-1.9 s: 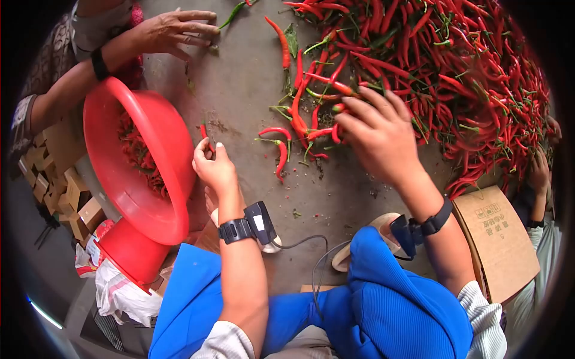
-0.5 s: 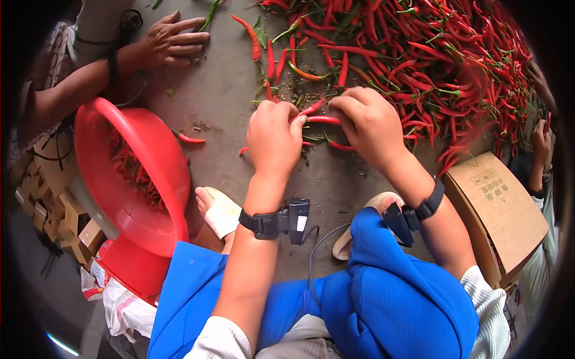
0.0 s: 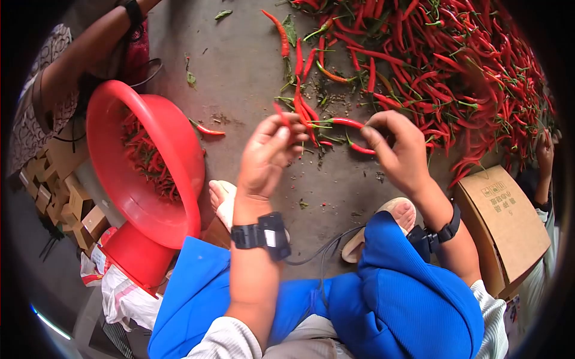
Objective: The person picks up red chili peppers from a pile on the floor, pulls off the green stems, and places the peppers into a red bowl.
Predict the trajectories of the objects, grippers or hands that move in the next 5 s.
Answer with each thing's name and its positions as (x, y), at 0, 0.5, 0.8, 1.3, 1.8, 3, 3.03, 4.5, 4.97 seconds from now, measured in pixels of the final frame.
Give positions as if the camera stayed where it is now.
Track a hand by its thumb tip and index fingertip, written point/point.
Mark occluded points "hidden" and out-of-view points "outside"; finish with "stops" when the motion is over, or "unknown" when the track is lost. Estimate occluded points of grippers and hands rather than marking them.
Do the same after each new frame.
small red chili: (283, 118) (231, 146) (266, 150) (277, 154) (242, 149) (138, 167) (137, 167) hidden hidden
long red chili: (347, 123) (347, 123) (357, 121) (357, 121) (352, 112) hidden hidden hidden hidden
slender red chili: (361, 149) (361, 149) (361, 149) (351, 172) (333, 151) hidden hidden hidden hidden
bunch of red chilies: hidden hidden hidden hidden hidden (290, 165) (288, 164) (297, 103) (307, 96)
left hand: (282, 127)/(293, 115) (255, 132)/(252, 137) (288, 142)/(277, 140) (330, 145)/(323, 141) (261, 131)/(267, 136) (151, 154)/(158, 163) (151, 154)/(157, 164) (184, 144)/(158, 134) (184, 144)/(165, 135)
right hand: (366, 134)/(369, 128) (369, 143)/(372, 133) (406, 135)/(404, 129) (369, 168)/(367, 164) (357, 116)/(362, 106) (306, 162)/(306, 155) (305, 162)/(305, 155) (303, 119)/(309, 103) (305, 115)/(312, 102)

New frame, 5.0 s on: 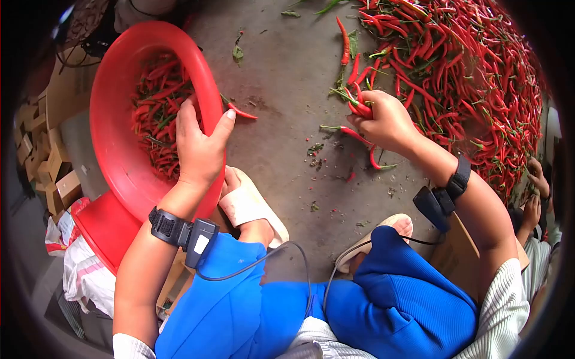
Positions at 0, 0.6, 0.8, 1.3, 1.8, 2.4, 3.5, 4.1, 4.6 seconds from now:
red plastic bowl: (156, 124) (156, 118) (155, 116) (155, 119) (154, 119) (152, 111) stops
curved red chili with green stem: (243, 113) (229, 98) (229, 95) hidden hidden hidden hidden hidden hidden
bunch of red chilies: (358, 105) (233, 96) (232, 94) (371, 144) (364, 97) (392, 109) (369, 94) (431, 118) (513, 230)
long orange-red chili: (345, 41) (345, 41) (345, 41) (345, 41) (345, 41) (345, 41) (336, 30) (404, 77) hidden
left hand: (230, 113)/(206, 97) (232, 115)/(206, 94) (232, 116)/(207, 94) (230, 114)/(207, 99) (228, 112)/(206, 101) (357, 43)/(351, 42) (341, 41)/(336, 37) (393, 97)/(390, 88) (435, 87)/(433, 88)
right hand: (353, 121)/(361, 111) (243, 102)/(244, 97) (240, 109)/(242, 105) (371, 164)/(383, 152) (377, 105)/(379, 101) (379, 122)/(379, 106) (368, 100)/(375, 91) (419, 105)/(419, 105) (516, 214)/(518, 210)

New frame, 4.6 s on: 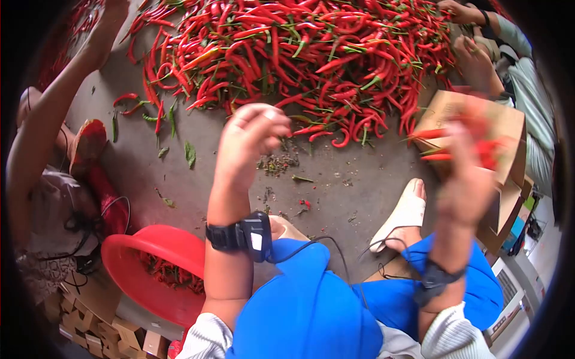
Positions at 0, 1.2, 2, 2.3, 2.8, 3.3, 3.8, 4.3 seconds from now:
small thin red chili: hidden (301, 144) (251, 144) (212, 141) (212, 140) (211, 140) (211, 140) (205, 142)
orange-red chili with yellow base: hidden (233, 109) (233, 109) (233, 109) (233, 109) (230, 106) (239, 150) (239, 150)
left hand: (272, 115)/(275, 111) (223, 144)/(227, 142) (234, 139)/(243, 135) (215, 144)/(222, 142) (215, 145)/(222, 143) (214, 145)/(220, 143) (214, 144)/(220, 143) (207, 145)/(215, 143)
right hand: (452, 128)/(455, 114) (317, 151)/(317, 146) (263, 148)/(266, 146) (258, 138)/(261, 128) (288, 109)/(285, 104) (232, 115)/(248, 112) (269, 149)/(276, 132) (269, 136)/(281, 134)

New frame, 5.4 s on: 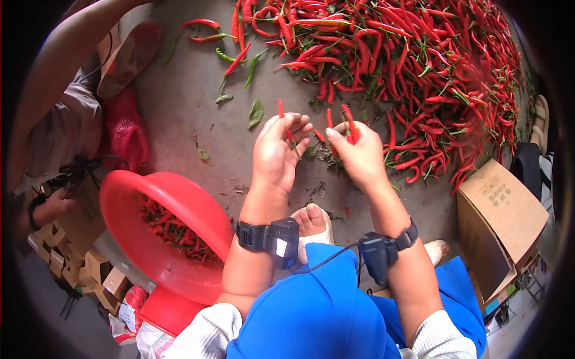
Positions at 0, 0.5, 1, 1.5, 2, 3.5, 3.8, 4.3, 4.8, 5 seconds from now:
orange-red chili with yellow base: (290, 136) (282, 142) (278, 141) (276, 134) (282, 137) (320, 143) (334, 145) (312, 126) (327, 134) (319, 128)
small bunch of red chilies: (349, 127) (340, 92) (321, 136) (316, 101) (336, 94) (376, 154) (366, 156) (396, 167) (414, 167) (427, 164)
left hand: (286, 114)/(296, 115) (268, 113)/(287, 119) (264, 112)/(274, 116) (264, 115)/(275, 118) (275, 112)/(286, 118) (318, 126)/(321, 120) (329, 124)/(337, 124) (336, 139)/(329, 129) (336, 141)/(329, 135) (328, 132)/(324, 129)
right hand: (328, 130)/(334, 133) (328, 99)/(342, 100) (316, 144)/(327, 136) (311, 102)/(323, 96) (330, 98)/(338, 87) (399, 136)/(359, 122) (373, 147)/(356, 131) (410, 153)/(395, 143) (438, 152)/(407, 136) (419, 161)/(408, 154)

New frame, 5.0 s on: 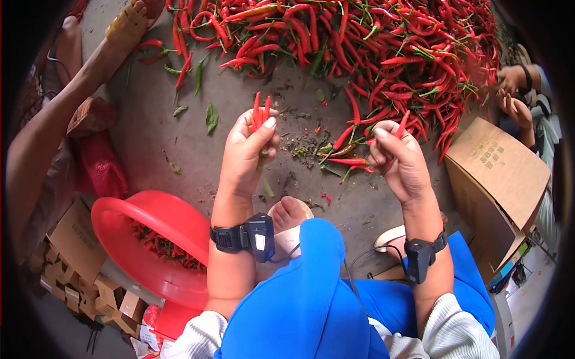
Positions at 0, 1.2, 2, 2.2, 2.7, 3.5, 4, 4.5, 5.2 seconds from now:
orange-red chili with yellow base: (259, 119) (256, 121) (260, 120) (255, 119) (260, 119) (263, 117) (260, 117) (262, 120) (277, 121)
small bunch of red chilies: (395, 133) (339, 129) (346, 145) (366, 149) (363, 169) (388, 166) (395, 167) (542, 240) hidden
left hand: (275, 120)/(272, 119) (271, 121)/(270, 118) (274, 121)/(274, 117) (271, 119)/(269, 116) (274, 121)/(275, 115) (276, 120)/(278, 116) (273, 121)/(275, 116) (275, 123)/(277, 117) (290, 127)/(289, 121)
right hand: (384, 131)/(372, 126) (332, 136)/(346, 128) (341, 154)/(353, 149) (355, 155)/(356, 155) (352, 176)/(368, 173) (388, 175)/(394, 158) (396, 171)/(398, 160) (539, 223)/(544, 221) (514, 207)/(519, 197)

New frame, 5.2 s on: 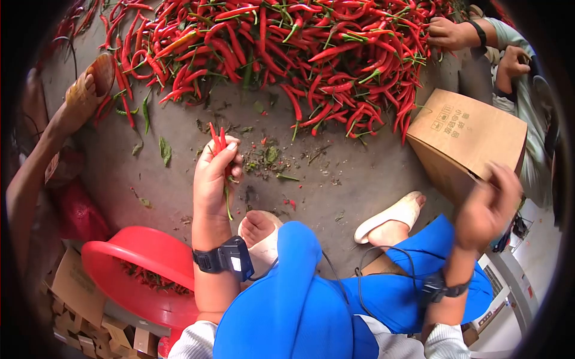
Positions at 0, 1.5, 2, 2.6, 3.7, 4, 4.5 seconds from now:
orange-red chili with yellow base: (218, 144) (209, 156) (207, 165) (214, 166) (215, 173) (213, 171) (203, 170)
short red chili: hidden (264, 164) (264, 164) (269, 158) (202, 163) hidden hidden
left hand: (231, 146)/(230, 140) (216, 144)/(217, 140) (210, 145)/(212, 142) (210, 144)/(216, 144) (185, 144)/(213, 144) (194, 143)/(217, 146) (183, 144)/(205, 145)
right hand: (488, 174)/(492, 163) (346, 138)/(340, 124) (300, 149)/(301, 140) (274, 162)/(283, 157) (263, 150)/(266, 138) (304, 135)/(308, 129) (248, 146)/(252, 133)

